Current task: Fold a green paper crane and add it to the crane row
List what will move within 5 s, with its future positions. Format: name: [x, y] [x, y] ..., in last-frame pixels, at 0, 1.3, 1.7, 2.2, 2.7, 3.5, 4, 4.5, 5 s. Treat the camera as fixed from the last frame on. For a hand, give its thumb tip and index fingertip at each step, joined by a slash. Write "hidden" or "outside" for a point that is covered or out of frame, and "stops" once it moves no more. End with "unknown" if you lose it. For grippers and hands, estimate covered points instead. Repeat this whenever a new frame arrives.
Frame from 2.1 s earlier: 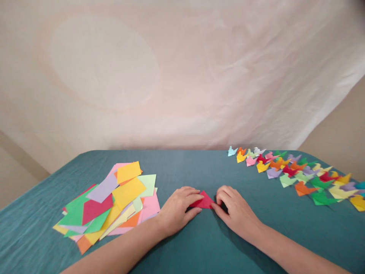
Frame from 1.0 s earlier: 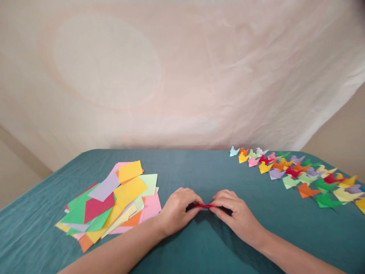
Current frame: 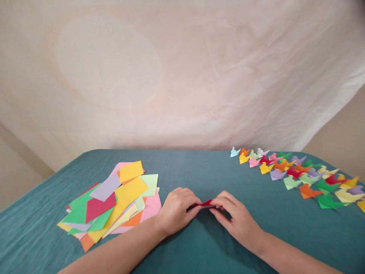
left hand: [201, 207]/[203, 207] [193, 206]/[206, 205] [192, 210]/[207, 207] [202, 202]/[202, 208] [206, 212]/[210, 198] [222, 253]/[214, 207] [221, 255]/[214, 208] unknown
right hand: [215, 210]/[210, 208] [218, 209]/[211, 211] [217, 210]/[211, 212] [215, 205]/[213, 211] [215, 201]/[215, 207] [216, 201]/[213, 203] [216, 202]/[210, 200] [217, 198]/[213, 202] [218, 197]/[212, 200]

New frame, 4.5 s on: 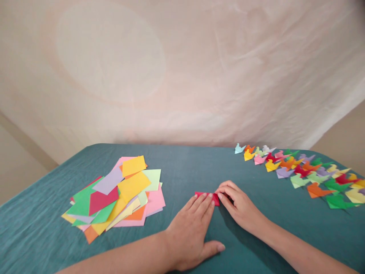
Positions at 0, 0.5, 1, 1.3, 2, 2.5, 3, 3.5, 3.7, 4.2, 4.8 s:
right hand: [221, 194]/[217, 199] [222, 193]/[216, 196] [222, 195]/[216, 196] [220, 197]/[215, 197] [220, 200]/[210, 197] [220, 201]/[210, 198] [220, 202]/[212, 200] [217, 211]/[206, 207] [216, 212]/[206, 208] [218, 212]/[214, 211] [222, 214]/[218, 210]

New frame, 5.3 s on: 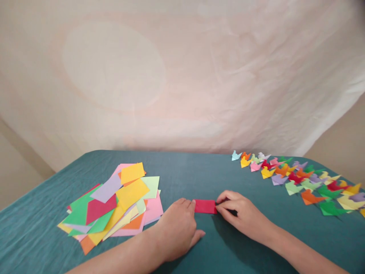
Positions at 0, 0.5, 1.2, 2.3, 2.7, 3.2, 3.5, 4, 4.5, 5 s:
left hand: [206, 234]/[197, 215] [202, 232]/[193, 220] [202, 212]/[203, 199] [198, 209]/[199, 209] [199, 208]/[200, 208] [199, 202]/[193, 209] [198, 201]/[194, 203] [215, 234]/[214, 213] [211, 228]/[212, 211] [211, 227]/[212, 214]
right hand: [220, 208]/[218, 217] [211, 209]/[205, 196] [213, 209]/[207, 203] [217, 206]/[208, 209] [215, 207]/[208, 209] [214, 197]/[215, 206] [211, 195]/[214, 201] [209, 195]/[213, 201] [211, 195]/[213, 199] [211, 197]/[210, 197]

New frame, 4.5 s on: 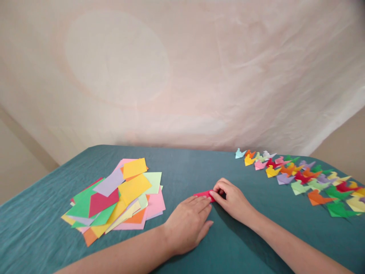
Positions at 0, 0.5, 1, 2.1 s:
left hand: [214, 224]/[214, 208] [213, 223]/[215, 210] [208, 218]/[213, 211] [211, 219]/[213, 202]
right hand: [214, 192]/[215, 195] [214, 194]/[212, 194] [216, 196]/[216, 199] [215, 205]/[214, 197]

